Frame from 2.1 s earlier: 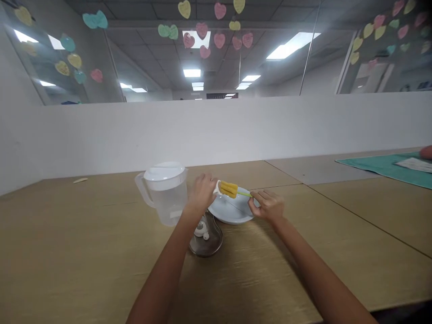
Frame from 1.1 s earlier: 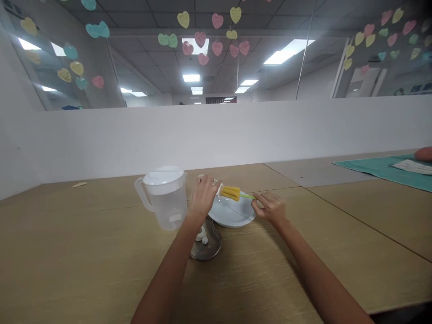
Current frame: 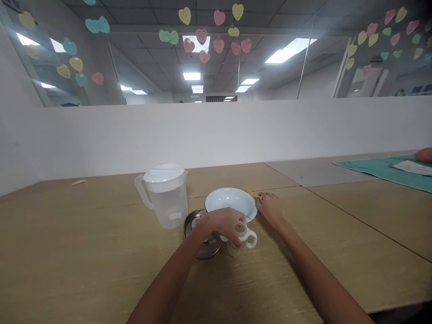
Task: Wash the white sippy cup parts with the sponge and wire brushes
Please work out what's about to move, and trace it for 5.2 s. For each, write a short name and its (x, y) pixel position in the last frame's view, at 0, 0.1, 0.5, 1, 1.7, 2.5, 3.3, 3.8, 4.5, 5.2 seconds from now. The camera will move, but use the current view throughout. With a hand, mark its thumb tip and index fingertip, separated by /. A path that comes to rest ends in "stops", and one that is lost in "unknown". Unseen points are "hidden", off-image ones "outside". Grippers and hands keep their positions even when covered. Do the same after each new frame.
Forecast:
thin wire brush: hidden hidden (233, 208) (239, 202) (243, 198) (249, 193) (245, 191) (242, 191) stops
clear straw with white weight: (205, 239) (205, 239) (205, 239) (205, 238) (223, 188) (225, 189) stops
left hand: (240, 247)/(246, 231) (238, 250)/(247, 231) (211, 212)/(208, 215) (206, 219)/(206, 220) (217, 191)/(223, 189) (223, 191)/(226, 189) (224, 190)/(227, 188) (228, 194)/(230, 193) (225, 192)/(229, 191) (224, 191)/(229, 189)
right hand: (259, 199)/(259, 200) (254, 195)/(253, 196) (237, 205)/(237, 216) (242, 199)/(243, 210) (265, 189)/(262, 186) (267, 182)/(259, 191) (264, 181)/(257, 192) stops

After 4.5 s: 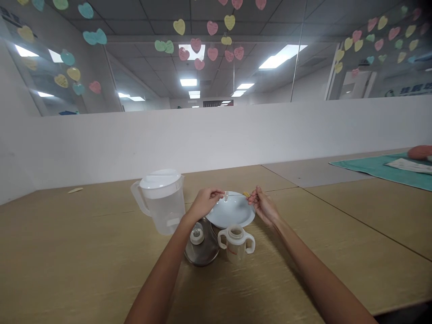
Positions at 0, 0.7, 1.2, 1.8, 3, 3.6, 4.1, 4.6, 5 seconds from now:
left hand: (223, 196)/(226, 195) (222, 194)/(227, 193) (227, 198)/(231, 195) (224, 195)/(229, 192) (228, 196)/(232, 195) (227, 198)/(234, 196) (230, 200)/(238, 199) (226, 201)/(234, 200) (226, 197)/(233, 196)
right hand: (258, 187)/(252, 195) (258, 186)/(253, 198) (250, 190)/(244, 193) (246, 193)/(242, 195) (245, 192)/(238, 194) (250, 191)/(244, 202) (253, 190)/(245, 199) (245, 195)/(248, 210) (251, 189)/(256, 203)

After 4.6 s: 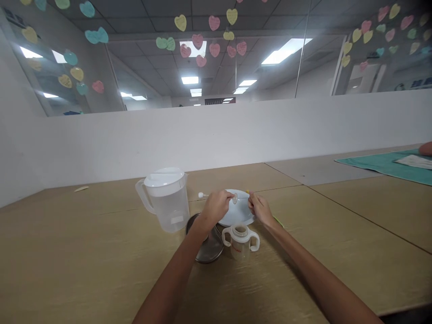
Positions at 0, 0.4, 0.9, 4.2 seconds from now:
thin wire brush: (243, 198) (248, 195) hidden (228, 212)
clear straw with white weight: (232, 198) (233, 192) (226, 190) (239, 231)
left hand: (230, 198)/(238, 198) (229, 195)/(237, 194) (221, 190)/(226, 189) (206, 230)/(206, 221)
right hand: (249, 192)/(252, 208) (255, 187)/(260, 200) (269, 186)/(272, 200) (263, 238)/(243, 239)

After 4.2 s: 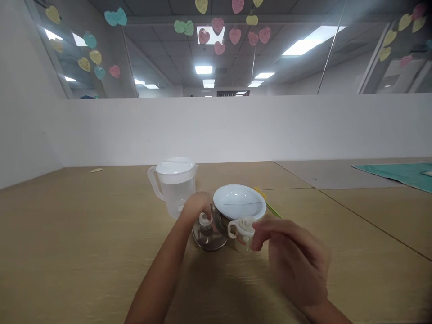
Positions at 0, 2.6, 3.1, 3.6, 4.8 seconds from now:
white screw collar ring: (205, 221) (224, 202) (226, 200) (229, 198) (246, 186)
clear silicone spout: (207, 221) (207, 221) (208, 223) (210, 223) (245, 184)
left hand: (211, 220)/(212, 212) (218, 216)/(216, 212) (210, 226)/(215, 220) (213, 236)/(220, 228) (247, 185)/(246, 171)
right hand: (276, 232)/(257, 230) (223, 211)/(219, 195) (224, 201)/(221, 190) (229, 199)/(224, 188) (247, 195)/(248, 180)

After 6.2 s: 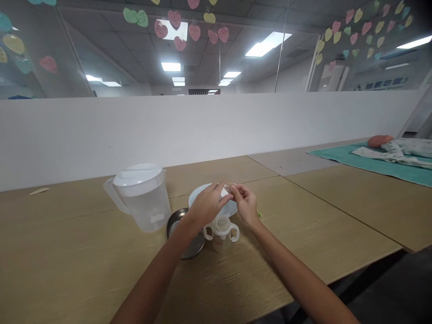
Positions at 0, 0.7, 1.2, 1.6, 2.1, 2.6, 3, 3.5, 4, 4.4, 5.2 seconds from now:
sippy cup body with white handles: (221, 234) (221, 234) (221, 234) (221, 234) (221, 234) (218, 241) (216, 242) (217, 240) (217, 242) (218, 243) (223, 244)
white screw collar ring: (226, 193) (226, 192) (225, 195) (224, 196) (227, 203) (220, 222) (215, 224) (218, 225) (217, 225) (218, 227) (224, 231)
clear silicone spout: (229, 191) (231, 190) (229, 193) (228, 195) (235, 196) (224, 219) (216, 220) (220, 219) (219, 219) (219, 220) (224, 223)
left hand: (232, 195)/(229, 186) (236, 192)/(224, 200) (228, 193)/(219, 203) (222, 195)/(222, 200) (217, 208)/(215, 195) (226, 239)/(215, 212) (222, 243)/(210, 215) (220, 243)/(208, 216) (223, 244)/(211, 218) (223, 245)/(214, 221) (227, 251)/(214, 227)
right hand: (233, 186)/(231, 188) (234, 189)/(232, 188) (227, 191)/(226, 191) (230, 187)/(226, 191) (240, 194)/(235, 193) (231, 223)/(223, 215) (222, 226)/(210, 213) (221, 227)/(221, 208) (224, 223)/(214, 213) (223, 216)/(211, 218) (223, 220)/(210, 225)

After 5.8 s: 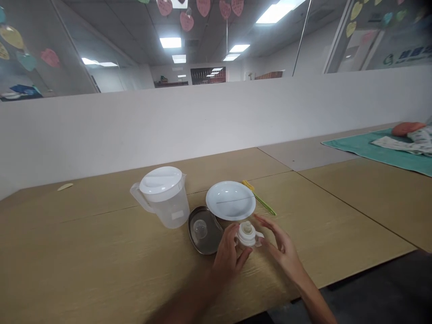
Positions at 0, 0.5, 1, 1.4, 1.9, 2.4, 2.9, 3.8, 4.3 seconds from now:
sippy cup body with white handles: (245, 243) (243, 243) (243, 242) (243, 240) (240, 238) stops
white screw collar ring: (247, 235) (246, 234) (245, 233) (244, 232) (242, 230) stops
clear dome cap: (200, 229) (200, 229) (200, 229) (200, 229) (205, 223) (242, 226) stops
left hand: (249, 252)/(240, 228) (249, 251)/(238, 226) (243, 250)/(239, 229) (242, 251)/(237, 227) (207, 225)/(206, 213) (248, 240)/(245, 226) (242, 238)/(246, 222) stops
right hand: (259, 237)/(255, 220) (246, 240)/(245, 226) (241, 237)/(248, 225) (240, 240)/(245, 224) (238, 239)/(244, 223) (239, 239)/(245, 219) (242, 236)/(243, 217) stops

